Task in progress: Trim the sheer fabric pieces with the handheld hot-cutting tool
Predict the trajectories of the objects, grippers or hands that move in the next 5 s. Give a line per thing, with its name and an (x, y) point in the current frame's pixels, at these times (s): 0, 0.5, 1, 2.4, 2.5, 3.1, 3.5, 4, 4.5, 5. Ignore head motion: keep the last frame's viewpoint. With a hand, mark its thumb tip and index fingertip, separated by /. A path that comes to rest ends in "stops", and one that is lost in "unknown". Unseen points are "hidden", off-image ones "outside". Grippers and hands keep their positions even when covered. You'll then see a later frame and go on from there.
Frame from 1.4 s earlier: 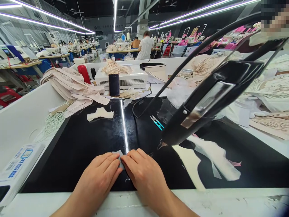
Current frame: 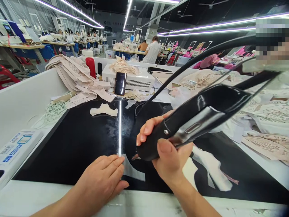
black handheld hot-cutting tool: (190, 122) (167, 119) (161, 120) (218, 143) (223, 145) (219, 150) (223, 158) (198, 142) (139, 131) (135, 129)
sheer grey fabric piece: (128, 168) (128, 168) (129, 168) (127, 169) (127, 169) (127, 169) (126, 169) (118, 166) (108, 169) (106, 170)
left hand: (129, 180)/(126, 168) (129, 179)/(126, 168) (127, 179)/(125, 168) (128, 186)/(128, 170) (128, 187)/(128, 169) (127, 186)/(128, 169) (126, 185)/(128, 170) (105, 176)/(110, 159) (96, 168)/(99, 169) (93, 179)/(101, 172)
right hand: (159, 138)/(165, 121) (141, 127)/(153, 118) (136, 126)/(149, 116) (184, 151)/(187, 136) (188, 155)/(189, 137) (184, 155)/(188, 137) (183, 163)/(185, 152) (154, 164)/(162, 134) (101, 147)/(123, 129) (100, 144)/(119, 127)

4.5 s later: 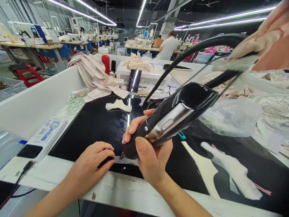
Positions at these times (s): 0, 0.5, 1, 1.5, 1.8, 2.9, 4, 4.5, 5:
black handheld hot-cutting tool: (170, 121) (163, 120) (155, 118) (151, 118) (155, 119) (188, 124) (165, 115) (163, 122) (162, 124)
sheer grey fabric piece: (123, 160) (122, 160) (120, 158) (118, 157) (117, 158) (130, 162) (128, 153) (126, 155) (123, 157)
left hand: (112, 158)/(115, 159) (111, 166)/(117, 162) (111, 166)/(115, 160) (109, 165)/(114, 158) (103, 160)/(109, 154) (117, 167)/(131, 157) (119, 171)/(131, 144) (118, 170)/(134, 139) (119, 169)/(132, 145)
right hand: (131, 133)/(148, 121) (126, 132)/(143, 119) (124, 129)/(138, 119) (119, 127)/(133, 122) (124, 131)/(135, 117) (152, 131)/(166, 118) (138, 120)/(149, 113) (138, 128)/(147, 116) (135, 131)/(144, 119)

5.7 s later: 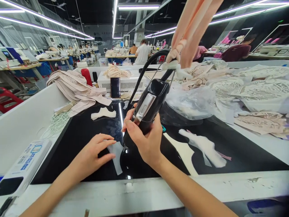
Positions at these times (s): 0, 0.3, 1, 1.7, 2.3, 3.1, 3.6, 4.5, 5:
black handheld hot-cutting tool: (146, 111) (142, 115) (146, 120) (148, 121) (151, 126) (151, 120) (155, 124) (151, 123) (148, 130)
sheer grey fabric piece: (116, 153) (117, 158) (117, 157) (117, 158) (118, 158) (119, 162) (120, 163) (122, 159) (120, 163)
left hand: (112, 153)/(116, 143) (117, 171)/(123, 148) (117, 173)/(123, 148) (116, 172)/(124, 147) (117, 171)/(124, 149) (116, 165)/(125, 159) (117, 169)/(124, 161) (115, 173)/(125, 161) (115, 173)/(124, 161)
right hand: (123, 120)/(137, 114) (121, 123)/(133, 117) (122, 130)/(132, 118) (123, 131)/(133, 120) (125, 135)/(136, 124) (127, 129)/(139, 121) (127, 135)/(140, 122) (129, 132)/(139, 124) (125, 141)/(135, 129)

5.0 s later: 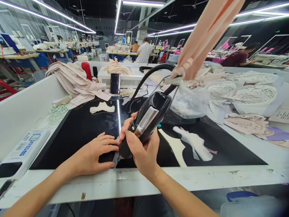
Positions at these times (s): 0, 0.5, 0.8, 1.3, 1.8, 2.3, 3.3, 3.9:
black handheld hot-cutting tool: (145, 123) (164, 112) (161, 113) (168, 110) (166, 110) (163, 101) (185, 101) (185, 101)
sheer grey fabric piece: (116, 154) (119, 150) (121, 149) (121, 149) (121, 148) (119, 148) (103, 115) (104, 108)
left hand: (111, 163)/(121, 152) (112, 164)/(124, 152) (112, 167)/(124, 154) (112, 167)/(123, 154) (111, 163)/(122, 150) (114, 143)/(115, 141) (104, 111)/(102, 108) unknown
right hand: (123, 130)/(133, 120) (143, 113)/(153, 107) (139, 115)/(149, 112) (148, 111)/(157, 109) (148, 110)/(156, 111) (146, 109)/(155, 98) (111, 110)/(109, 113) (108, 106)/(110, 107)

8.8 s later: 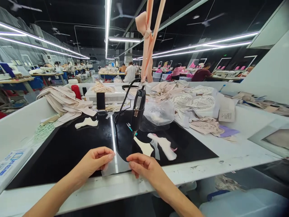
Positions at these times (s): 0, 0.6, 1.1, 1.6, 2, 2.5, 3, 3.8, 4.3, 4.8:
sheer grey fabric piece: (116, 165) (103, 166) (97, 166) (95, 166) (96, 167) (94, 165) (95, 162) (103, 156) stops
sheer grey fabric piece: (155, 147) (155, 147) (155, 147) (155, 147) (155, 147) (155, 147) (155, 147) (155, 146) (165, 136) (164, 125)
left hand: (115, 155)/(114, 158) (103, 155)/(100, 160) (95, 155)/(90, 161) (94, 155)/(90, 160) (96, 157)/(95, 158) (96, 155)/(92, 158) (95, 151)/(94, 154) (97, 161)/(100, 155) (96, 159)/(100, 154) (97, 159)/(101, 154)
right hand: (128, 162)/(126, 161) (116, 167)/(116, 170) (110, 167)/(112, 172) (111, 168)/(110, 173) (111, 167)/(110, 171) (111, 166)/(110, 171) (111, 166)/(108, 170) (155, 155)/(154, 154) (169, 134)/(166, 139) (171, 125)/(169, 130)

